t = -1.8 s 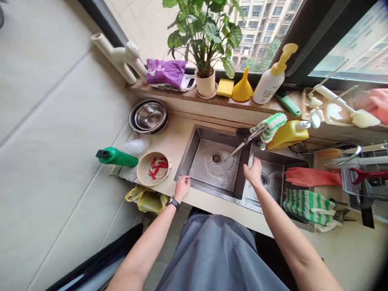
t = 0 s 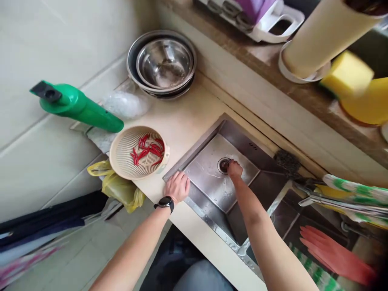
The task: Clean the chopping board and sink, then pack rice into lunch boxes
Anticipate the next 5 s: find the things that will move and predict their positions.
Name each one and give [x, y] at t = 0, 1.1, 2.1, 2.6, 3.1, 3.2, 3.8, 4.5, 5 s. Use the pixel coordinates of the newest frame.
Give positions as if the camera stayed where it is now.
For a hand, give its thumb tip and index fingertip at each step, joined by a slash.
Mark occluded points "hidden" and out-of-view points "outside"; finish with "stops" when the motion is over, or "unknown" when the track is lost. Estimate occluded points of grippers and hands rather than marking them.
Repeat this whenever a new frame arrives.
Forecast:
right hand: [228, 166]/[231, 162] [227, 168]/[224, 168] [227, 168]/[224, 169] [227, 167]/[225, 167] [228, 173]/[225, 169] [229, 174]/[224, 170] [231, 176]/[226, 172] stops

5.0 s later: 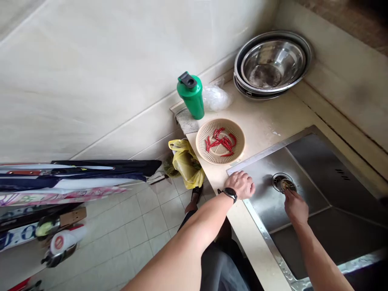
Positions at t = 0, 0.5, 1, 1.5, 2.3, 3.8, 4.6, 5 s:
metal sink strainer basket: [287, 186] [265, 197] [182, 169] [195, 176] [193, 177] [191, 172] [194, 177] [196, 177]
left hand: [255, 184]/[251, 183] [199, 193]/[200, 179] [195, 207]/[205, 201] [184, 175]/[186, 178] [189, 159]/[194, 162] [188, 155]/[193, 158] [182, 154]/[189, 154] [177, 143]/[176, 145]
right hand: [287, 194]/[282, 192] [258, 207]/[259, 203] [183, 173]/[185, 176] [194, 179]/[197, 180] [193, 179]/[195, 181] [192, 175]/[194, 178] [194, 177]/[195, 181] [194, 177]/[196, 182]

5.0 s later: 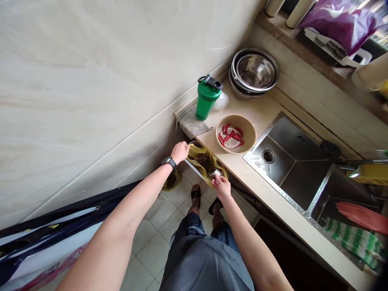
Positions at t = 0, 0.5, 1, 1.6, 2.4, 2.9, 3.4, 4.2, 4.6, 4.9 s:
metal sink strainer basket: [216, 174] [214, 174] [213, 170] [213, 170] [217, 177] [214, 172] [215, 174] [221, 172] [225, 175] [235, 176]
yellow plastic bag with handles: [205, 162] [208, 163] [213, 167] [214, 170] [219, 179] [221, 181] [217, 176] [209, 161] stops
left hand: [189, 147]/[189, 149] [202, 143]/[196, 140] [208, 152]/[204, 144] [213, 154]/[209, 147] [218, 163]/[214, 155] [217, 161]/[214, 153] [212, 160]/[213, 153] [219, 175]/[219, 169] [220, 173]/[221, 174] [214, 171]/[215, 171]
right hand: [215, 174]/[217, 178] [215, 174]/[216, 178] [214, 173]/[215, 177] [215, 172]/[217, 177] [217, 173]/[219, 179] [216, 176]/[216, 179] [221, 180]/[222, 180] [222, 176]/[220, 176] [226, 177]/[223, 180] [239, 178]/[238, 182]

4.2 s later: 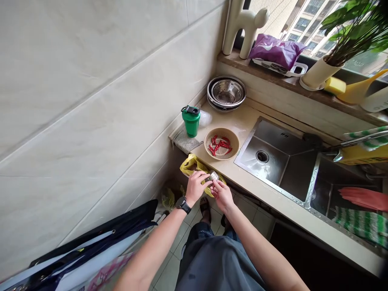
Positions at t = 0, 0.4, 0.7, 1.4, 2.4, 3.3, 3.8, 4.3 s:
metal sink strainer basket: [213, 178] [217, 180] [226, 179] hidden [262, 156] stops
yellow plastic bag with handles: [197, 169] [197, 169] [197, 169] [199, 174] [203, 174] hidden hidden hidden
small red chili scrap: hidden hidden hidden hidden hidden [206, 187] [223, 190] hidden
left hand: [211, 181]/[211, 176] [212, 179]/[214, 180] [207, 178]/[209, 178] [211, 184]/[213, 185] [220, 202]/[222, 196] [205, 222]/[205, 219] [200, 224]/[200, 221] [206, 218]/[206, 217]
right hand: [213, 180]/[213, 182] [216, 181]/[216, 184] [228, 180]/[229, 184] unknown

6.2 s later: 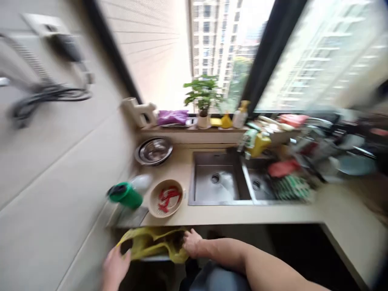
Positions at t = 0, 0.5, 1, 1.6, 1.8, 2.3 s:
yellow plastic bag with handles: [155, 244] [184, 236] stops
right hand: [188, 253]/[187, 252] [197, 241]/[197, 233] unknown

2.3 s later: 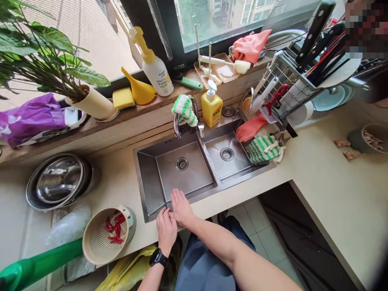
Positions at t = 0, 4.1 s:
white rice paddle: [339, 70] [346, 104]
left hand: [171, 215]/[170, 209] [256, 167]/[240, 158]
right hand: [168, 212]/[171, 196] [379, 116]/[348, 123]

